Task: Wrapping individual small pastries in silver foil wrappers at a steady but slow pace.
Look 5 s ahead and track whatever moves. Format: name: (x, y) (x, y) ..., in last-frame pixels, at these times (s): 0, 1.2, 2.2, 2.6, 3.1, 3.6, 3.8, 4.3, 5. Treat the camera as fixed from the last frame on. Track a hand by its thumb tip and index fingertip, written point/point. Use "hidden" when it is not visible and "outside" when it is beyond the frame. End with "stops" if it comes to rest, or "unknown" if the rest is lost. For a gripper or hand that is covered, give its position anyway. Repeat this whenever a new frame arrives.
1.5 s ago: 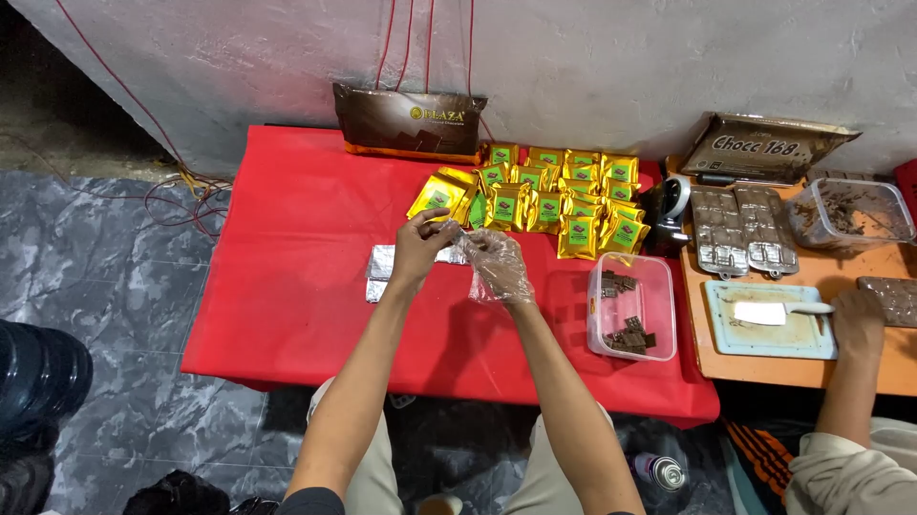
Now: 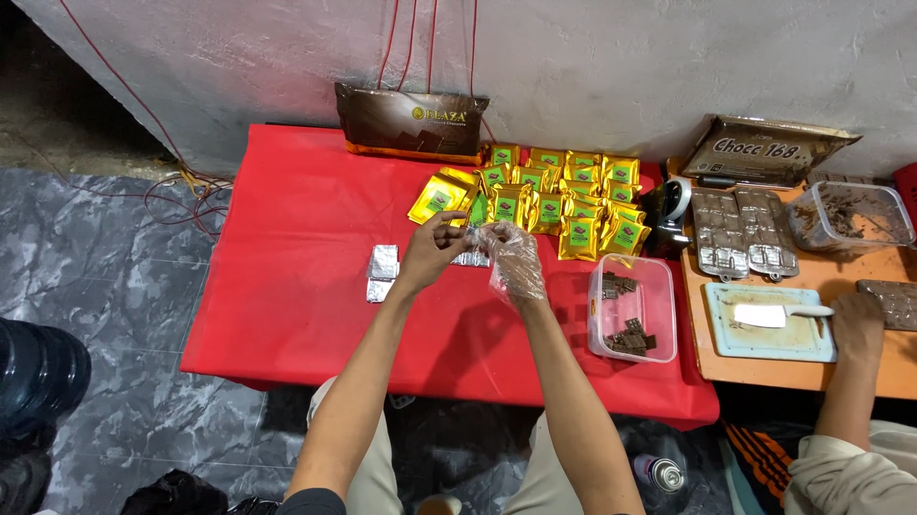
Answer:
left hand: (474, 241)/(467, 217) (472, 239)/(466, 219) (461, 228)/(460, 216) (463, 228)/(454, 209) (464, 228)/(458, 209) (456, 228)/(453, 210) (464, 227)/(454, 208) (457, 226)/(451, 207) (454, 228)/(456, 207)
right hand: (472, 226)/(471, 228) (472, 222)/(472, 229) (463, 235)/(464, 244) stops

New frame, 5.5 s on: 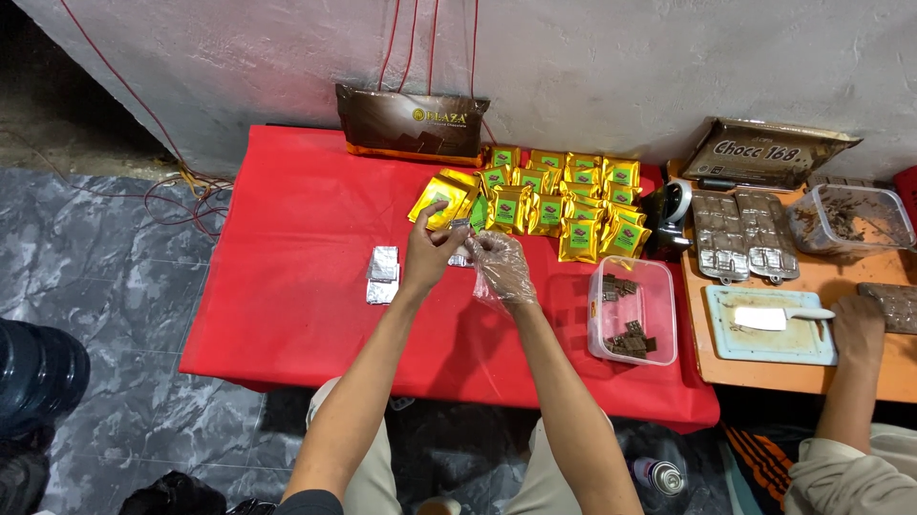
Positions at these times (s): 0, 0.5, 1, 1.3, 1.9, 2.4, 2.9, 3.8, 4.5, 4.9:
left hand: (464, 231)/(446, 206) (454, 228)/(453, 208) (464, 230)/(448, 207) (451, 228)/(447, 206) (461, 231)/(449, 205) (469, 229)/(443, 200) (455, 229)/(448, 204) (467, 232)/(471, 221) stops

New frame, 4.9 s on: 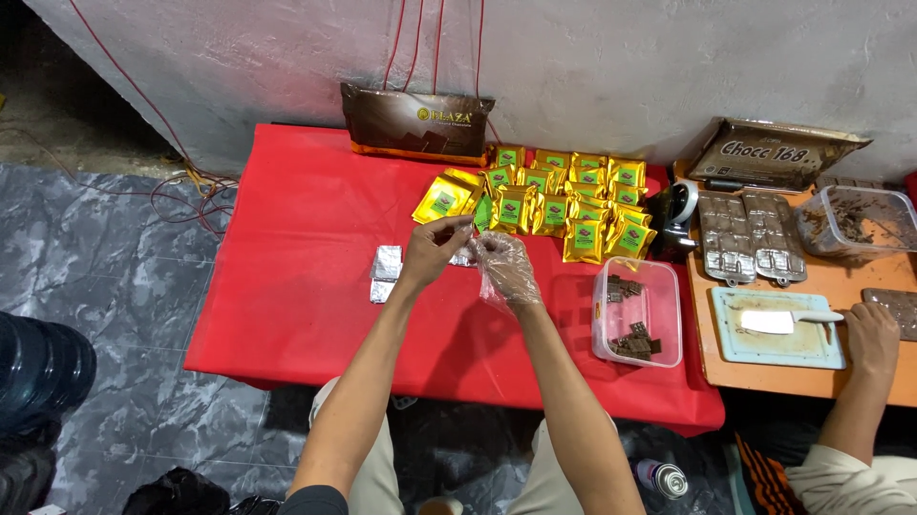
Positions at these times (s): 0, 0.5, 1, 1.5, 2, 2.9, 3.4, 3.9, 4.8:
left hand: (467, 234)/(473, 219) (470, 232)/(472, 218) (472, 230)/(470, 221) (472, 228)/(476, 216) (472, 226)/(475, 221) (476, 226)/(479, 219) (469, 214)/(476, 222) (473, 226)/(478, 213) (472, 224)/(467, 209)

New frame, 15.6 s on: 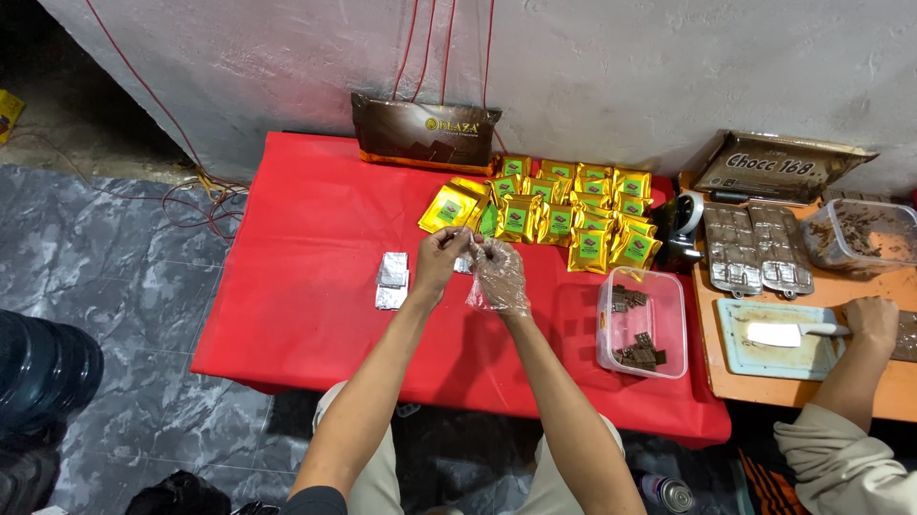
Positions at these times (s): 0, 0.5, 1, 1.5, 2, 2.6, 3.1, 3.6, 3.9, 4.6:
small chocolate piece in silver foil: (471, 237) (467, 236) (463, 235) (469, 244) (501, 251) (508, 268) (508, 272) (507, 272) (507, 271) (498, 266)
left hand: (472, 228)/(474, 225) (461, 223)/(461, 216) (460, 229)/(457, 221) (470, 238)/(468, 232) (460, 235)/(445, 216) (444, 235)/(438, 221) (427, 231)/(419, 213) (424, 229)/(415, 214) (420, 235)/(413, 221) (388, 277)/(380, 265)
right hand: (470, 241)/(470, 253) (476, 241)/(473, 253) (489, 234)/(481, 235) (471, 250)/(473, 249) (500, 256)/(503, 256) (506, 273)/(504, 281) (507, 277)/(510, 280) (505, 275)/(509, 276) (509, 268)/(513, 274) (501, 262)/(501, 260)

